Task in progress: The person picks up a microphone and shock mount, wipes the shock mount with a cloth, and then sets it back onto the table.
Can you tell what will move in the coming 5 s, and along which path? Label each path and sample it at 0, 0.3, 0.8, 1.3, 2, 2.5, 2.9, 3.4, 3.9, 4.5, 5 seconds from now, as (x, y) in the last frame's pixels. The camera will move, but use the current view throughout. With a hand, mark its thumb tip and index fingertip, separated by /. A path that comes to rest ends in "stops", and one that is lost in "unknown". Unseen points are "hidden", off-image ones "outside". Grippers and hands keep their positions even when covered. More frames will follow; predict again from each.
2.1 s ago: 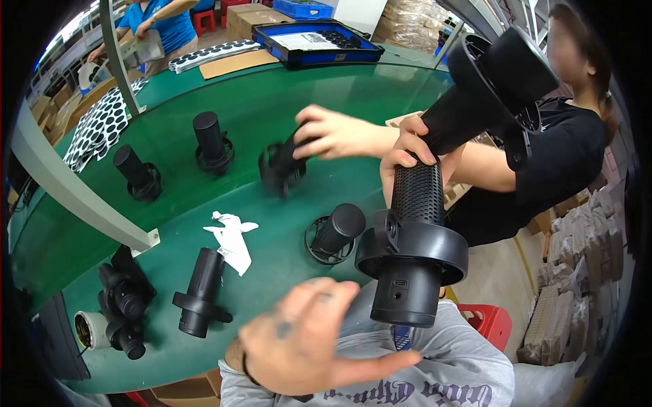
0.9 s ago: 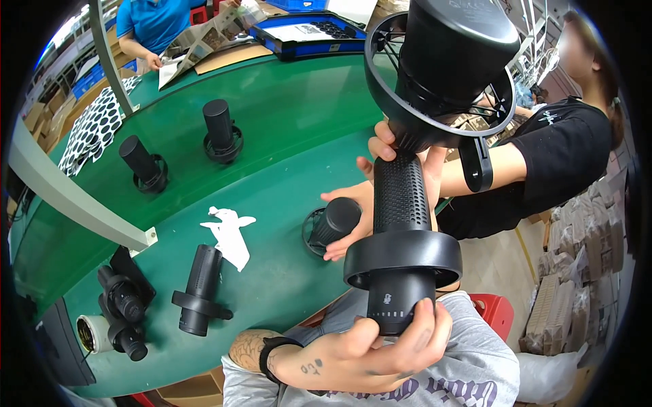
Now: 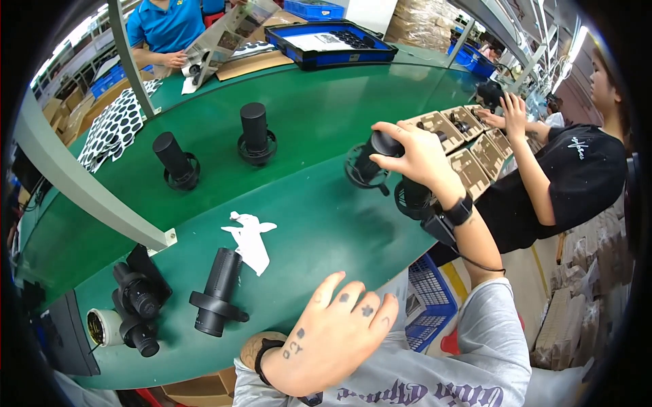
black microphone with shock mount: (416, 196) (413, 187) (419, 198) (457, 170) stops
black microphone with shock mount: (373, 161) (386, 155) (479, 146) stops
black microphone with shock mount: (256, 134) (256, 134) (256, 134) (271, 138) (246, 169) (349, 242) (354, 236) (356, 242) hidden hidden hidden
black microphone with shock mount: (176, 162) (176, 162) (176, 162) (176, 162) (195, 140) (311, 154) (322, 152) (338, 160) (348, 167) (356, 173) (355, 177)
left hand: (372, 320)/(383, 299) (367, 321)/(378, 295) (343, 290)/(340, 259) (278, 322)/(274, 298) (220, 272)/(212, 241) (332, 252)/(249, 191) (328, 249)/(261, 190) (313, 263)/(320, 215) (332, 251)/(365, 248) (354, 257)/(376, 249) (362, 275)/(372, 266)
right hand: (379, 157)/(380, 127) (388, 150)/(394, 122) (424, 175)/(431, 152) (263, 114)/(264, 90) (231, 140)/(214, 111) (363, 150)/(344, 100) (363, 143)/(334, 94) (380, 145)/(326, 104) (389, 148)/(336, 117) (372, 166)/(374, 119) (386, 168)/(371, 111)

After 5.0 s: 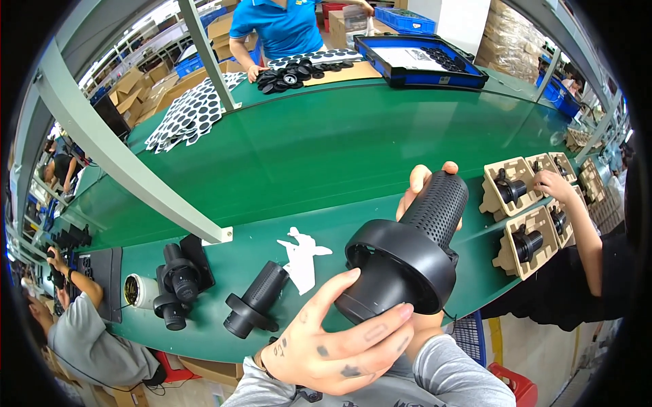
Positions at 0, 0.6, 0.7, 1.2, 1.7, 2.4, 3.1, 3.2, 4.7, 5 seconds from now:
black microphone with shock mount: hidden (406, 281) (412, 243) (409, 230) (405, 234) (407, 250) (412, 264) (413, 263) (431, 238) (436, 246)
black microphone with shock mount: (405, 252) (413, 209) (431, 128) (442, 107) (449, 109) (434, 126) (446, 181) (454, 181) (417, 191) (412, 204)
left hand: (384, 343)/(396, 338) (396, 319)/(378, 282) (387, 309)/(329, 225) (387, 298)/(369, 248) (371, 305)/(386, 273) (388, 322)/(409, 330) (404, 336)/(428, 333) (405, 337)/(429, 334) (397, 388)/(418, 364) (394, 392)/(394, 378)
right hand: (451, 228)/(449, 160) (474, 191)/(457, 137) (485, 180)/(466, 136) (486, 168)/(454, 143) (486, 170)/(452, 138) (480, 161)/(440, 137) (439, 149)/(411, 130) (438, 150)/(412, 129) (452, 176)/(454, 151) (419, 202)/(428, 164)

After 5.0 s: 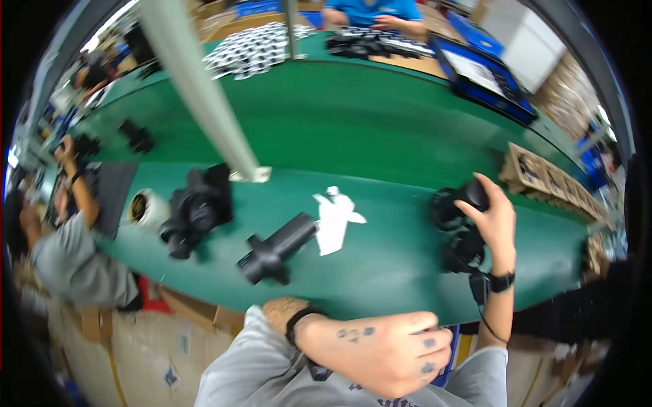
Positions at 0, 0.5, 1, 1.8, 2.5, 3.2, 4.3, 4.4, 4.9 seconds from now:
black microphone with shock mount: (465, 249) (477, 270) stops
black microphone with shock mount: (276, 249) (295, 241) (302, 250) (354, 273) (298, 263) (303, 243) (304, 245) (305, 245) (312, 247)
white cloth glove: (335, 220) (335, 220) (335, 220) (335, 220) (335, 220) (353, 268) (302, 260) (301, 260) (319, 265)
left hand: (411, 372)/(416, 357) (288, 274)/(279, 243) (259, 275)/(284, 279) (342, 330)/(348, 314) (263, 291)/(278, 289) (283, 265)/(290, 268) (281, 265)/(290, 267) (278, 266)/(287, 267) (283, 269)/(293, 276)
right hand: (463, 204)/(481, 173) (491, 254)/(504, 232) (360, 274)/(362, 249) (381, 283)/(347, 256) (307, 273)/(303, 243) (360, 235)/(353, 225) (319, 268)/(304, 252) (322, 270)/(306, 254) (335, 271)/(320, 255)

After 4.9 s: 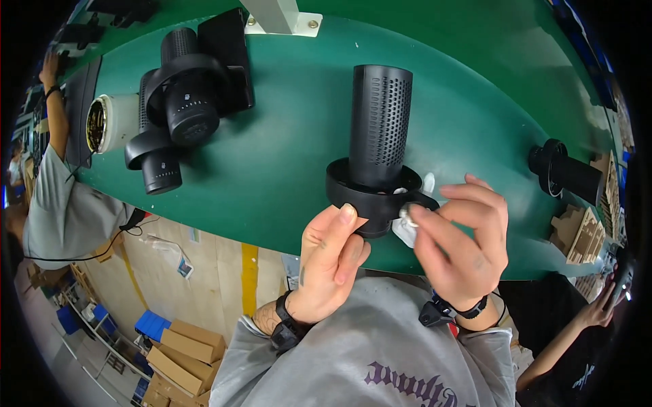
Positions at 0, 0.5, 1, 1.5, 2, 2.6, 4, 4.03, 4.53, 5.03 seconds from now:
black microphone with shock mount: (377, 153) (378, 153) (376, 150) (380, 149) (372, 149) (372, 148) (368, 152) (369, 151) (362, 151) (360, 150)
white cloth glove: (410, 219) (410, 207) (394, 201) (394, 203) (414, 216) (423, 199) (417, 207) (417, 207) (414, 210) (410, 217)
left hand: (341, 205)/(358, 221) (344, 207)/(364, 216) (340, 209)/(358, 219) (336, 203)/(362, 210) (330, 206)/(359, 218) (326, 212)/(353, 217) (323, 215)/(354, 213) (323, 215)/(354, 213) (312, 212)/(338, 217) (306, 205)/(329, 208)
right hand: (425, 224)/(420, 209) (421, 232)/(407, 222) (415, 229)/(395, 211) (415, 226)/(400, 208) (429, 249)/(423, 230) (441, 235)/(443, 222) (447, 233)/(456, 227) (443, 232)/(454, 229) (464, 213)/(444, 163) (481, 220)/(474, 227)

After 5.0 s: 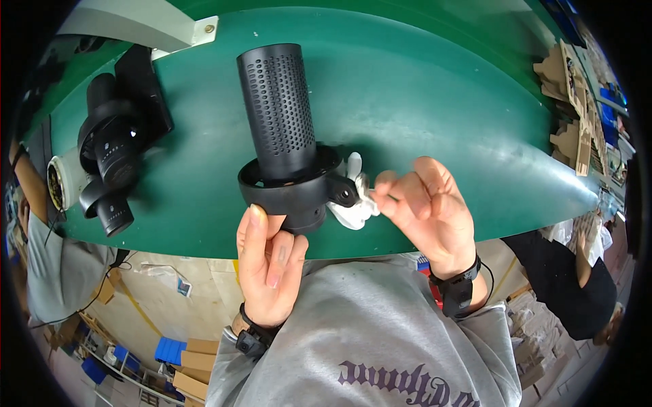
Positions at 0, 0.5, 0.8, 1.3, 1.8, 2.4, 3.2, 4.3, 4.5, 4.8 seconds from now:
white cloth glove: (354, 201) (355, 170) (355, 170) (363, 188) (374, 192) (607, 274) hidden hidden hidden hidden
left hand: (243, 211)/(264, 211) (247, 210)/(268, 210) (249, 213)/(270, 218) (263, 211)/(289, 215) unknown
right hand: (440, 191)/(435, 199) (362, 160)/(375, 115) (371, 133)/(371, 129) (370, 145)/(374, 128) (378, 130)/(388, 123) unknown

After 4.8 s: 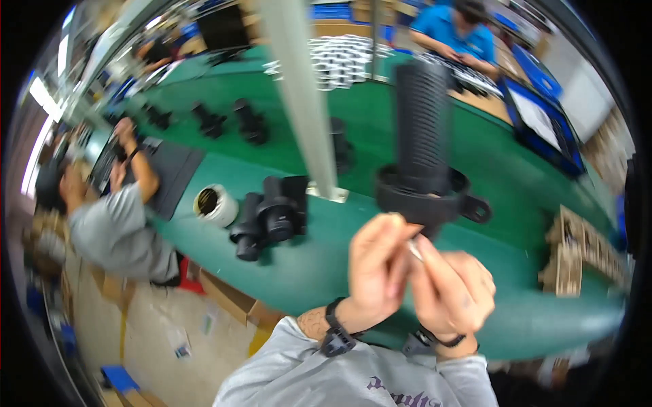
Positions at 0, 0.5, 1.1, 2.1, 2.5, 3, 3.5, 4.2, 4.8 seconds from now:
black microphone with shock mount: (422, 153) (432, 222) (449, 172) (457, 175) (456, 179) (428, 187) (437, 221) (465, 241) (467, 240)
white cloth glove: (415, 249) (247, 217) (249, 200) (248, 200) (243, 191) (281, 246) (478, 299) (495, 316) (495, 318)
left hand: (381, 218)/(405, 224) (408, 239)/(409, 245) (420, 215)/(422, 220) (424, 220)/(429, 223) (423, 220)/(424, 224) (390, 233)/(397, 228) (387, 263)/(404, 276) (411, 303)/(439, 298) (411, 305)/(443, 298)
right hand: (423, 253)/(423, 236) (226, 203)/(221, 192) (234, 196)/(232, 194) (237, 198)/(234, 198) (224, 192)/(221, 190) (262, 205)/(259, 209) (487, 301)/(494, 294) (479, 324)/(480, 327) (477, 328)/(477, 327)

